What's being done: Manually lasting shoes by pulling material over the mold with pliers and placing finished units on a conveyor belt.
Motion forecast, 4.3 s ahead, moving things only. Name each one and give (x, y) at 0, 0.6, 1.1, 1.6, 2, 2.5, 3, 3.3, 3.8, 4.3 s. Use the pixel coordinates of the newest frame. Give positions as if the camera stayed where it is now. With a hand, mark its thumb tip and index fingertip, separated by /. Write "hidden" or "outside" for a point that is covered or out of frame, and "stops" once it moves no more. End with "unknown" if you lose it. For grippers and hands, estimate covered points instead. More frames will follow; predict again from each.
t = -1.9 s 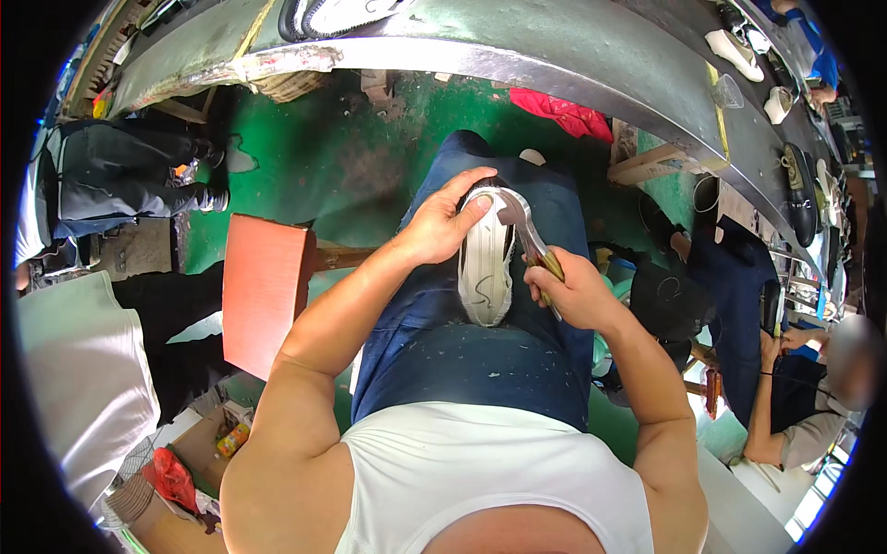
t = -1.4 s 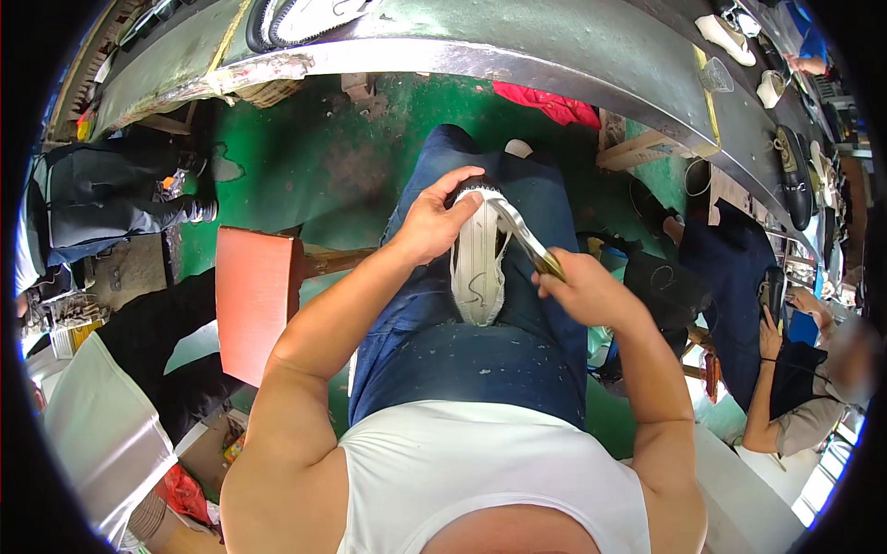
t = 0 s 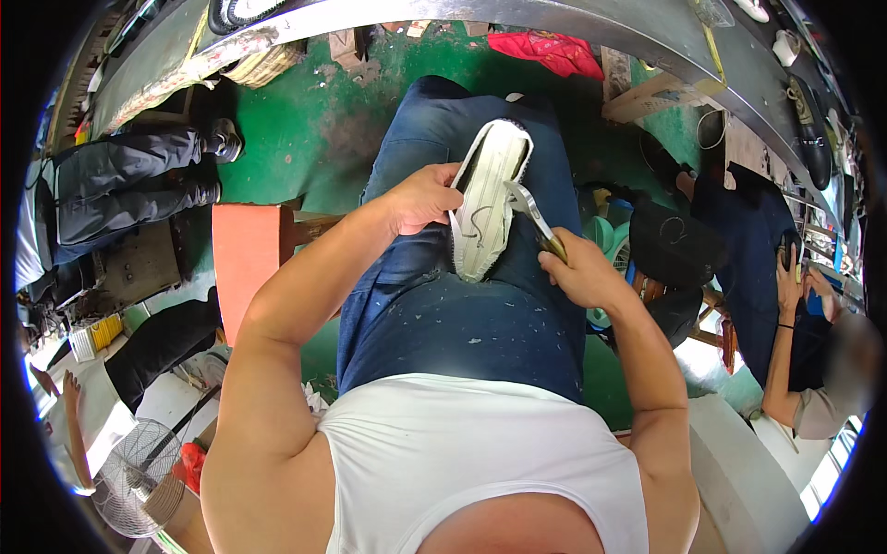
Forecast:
metal lasting pliers: (538, 219) (515, 220) (522, 218) (557, 197) (540, 172) (595, 201) (545, 231) (536, 222) (549, 207) (552, 212)
black loafer on a last with white insole: (486, 201) (504, 201) (503, 190) (505, 190) (509, 188) (528, 155) (517, 198) (512, 200) (517, 197) (519, 192)
left hand: (470, 206)/(490, 181) (469, 196)/(488, 182) (462, 170)/(471, 172) (497, 196)/(509, 156) (493, 227)/(488, 166) (549, 133)/(539, 79) (483, 200)/(483, 192) (483, 194)/(481, 172) (513, 214)/(486, 157) (510, 199)/(525, 157)
right hand: (542, 258)/(545, 246) (548, 256)/(557, 241) (538, 249)/(543, 224) (561, 229)/(566, 230) (546, 201)/(552, 196) (578, 227)/(577, 216) (559, 272)/(553, 239) (562, 257)/(573, 246) (564, 239)/(571, 214) (553, 235)/(538, 239)

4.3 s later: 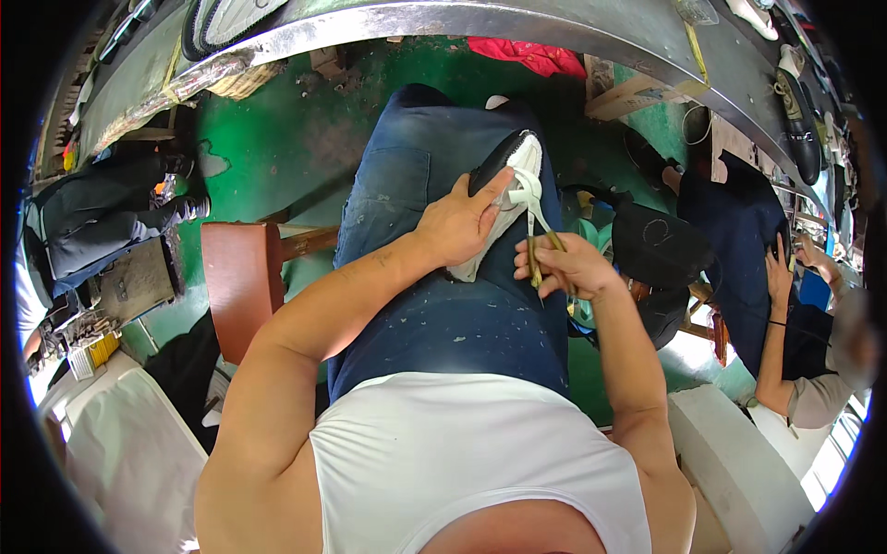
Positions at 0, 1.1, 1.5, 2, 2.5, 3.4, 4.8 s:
metal lasting pliers: (535, 222) (548, 185) (552, 187) (559, 181) (549, 190) (508, 195) (499, 245)
black loafer on a last with white insole: (502, 202) (490, 197) outside outside outside outside hidden
black loafer on a last with white insole: (238, 19) (238, 19) (238, 19) (296, 30) (365, 50) (463, 211) (491, 207)
left hand: (493, 209)/(507, 167) (458, 237)/(462, 192) outside outside outside (458, 156)/(465, 124) (450, 259)/(447, 194)
right hand: (536, 245)/(521, 248) (547, 210)/(535, 221) (558, 205)/(537, 216) (568, 193)/(544, 209) (542, 218)/(535, 212) (501, 224)/(502, 224) (532, 267)/(525, 229)

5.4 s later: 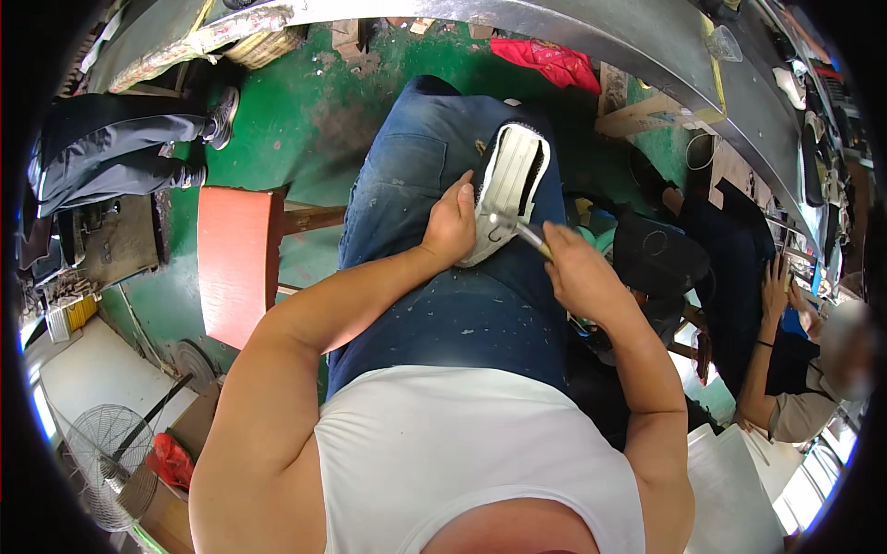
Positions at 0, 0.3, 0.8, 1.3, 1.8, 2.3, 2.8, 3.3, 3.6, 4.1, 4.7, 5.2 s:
metal lasting pliers: (527, 234) (541, 220) (537, 184) (582, 205) (559, 224) (530, 219) (506, 208) (532, 202) (520, 204) (536, 200) (568, 201) (550, 173)
black loafer on a last with white insole: (504, 191) (518, 194) (514, 192) (499, 195) (485, 197) (501, 205) (479, 185) (507, 200) (512, 195) (507, 203) stops
left hand: (466, 185)/(468, 174) (494, 205)/(502, 169) (496, 237)/(509, 183) (487, 207)/(559, 181) (483, 144)/(500, 155) (475, 180)/(483, 181) (474, 170)/(478, 149) (499, 190)/(491, 148) (496, 191)/(506, 147) (495, 194)/(498, 149) (503, 189)/(523, 162) (506, 201)/(508, 159)
right hand: (543, 256)/(543, 222) (555, 245)/(556, 224) (544, 211)/(550, 210) (577, 226)/(562, 226) (559, 263)/(555, 249) (542, 255)/(551, 251) (512, 245)/(520, 241) (528, 229)/(531, 235) (510, 231)/(515, 231) (537, 221)/(534, 238) (567, 211)/(552, 224) (552, 180)/(557, 212)

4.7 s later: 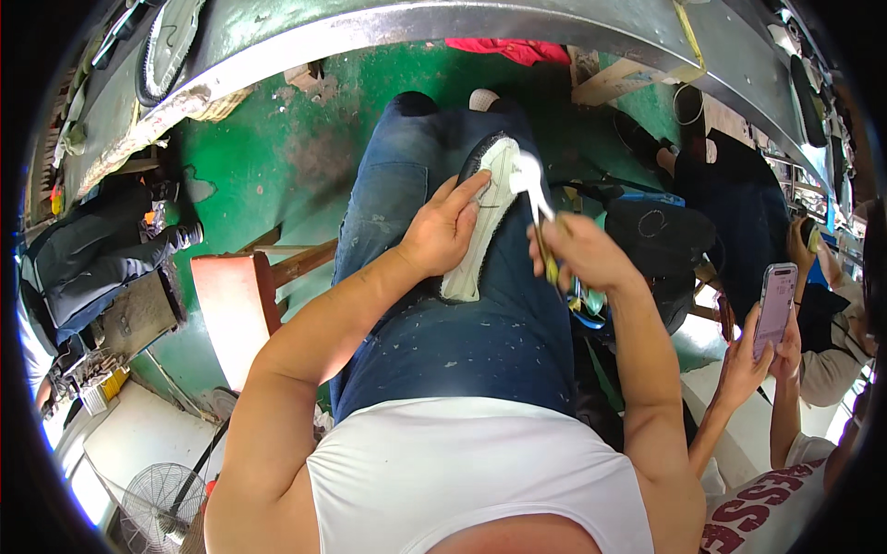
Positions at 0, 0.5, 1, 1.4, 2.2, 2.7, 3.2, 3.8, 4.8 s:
metal lasting pliers: (539, 208) (513, 182) (487, 233) (482, 260) (522, 239) (538, 208) (543, 171) (554, 187) (532, 174)
black loafer on a last with white insole: (481, 217) (480, 219) (461, 219) (455, 209) (357, 25) outside outside stops
left hand: (469, 209)/(484, 175) (476, 219)/(468, 174) (462, 250)/(443, 192) (448, 264)/(437, 199) outside outside outside outside outside
right hand: (539, 220)/(528, 235) (516, 190)/(532, 221) (498, 248)/(512, 252) (487, 276)/(503, 276) (535, 250)/(517, 269) (549, 217)/(525, 240) (556, 168)/(533, 199) (541, 143)/(525, 171) (541, 157)/(517, 193)

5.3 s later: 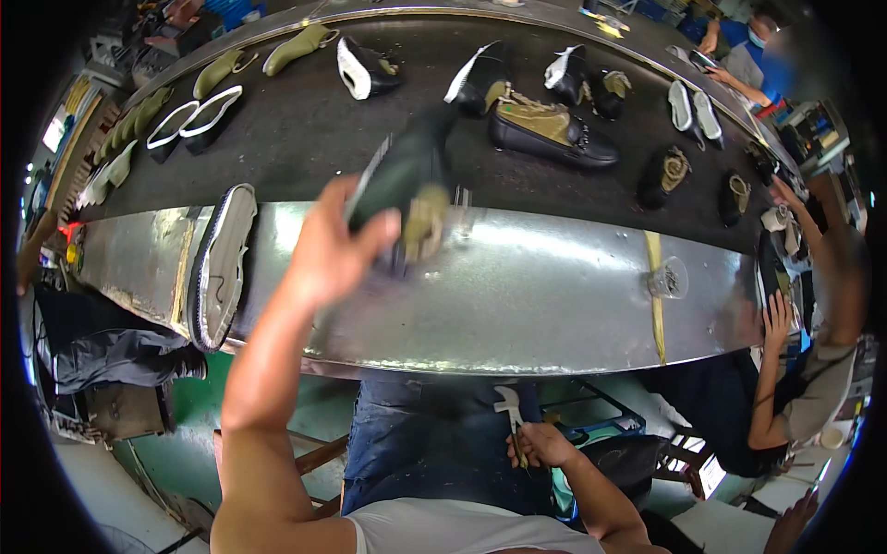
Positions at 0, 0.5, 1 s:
metal lasting pliers: (513, 420) (573, 200) (476, 52)
black loafer on a last with white insole: (406, 187) (392, 276) (401, 279)
left hand: (389, 224)/(359, 191) (391, 344)/(359, 335) (404, 373)/(359, 369)
right hand: (520, 428)/(510, 445) (559, 250)/(568, 229) (484, 77)/(506, 69)

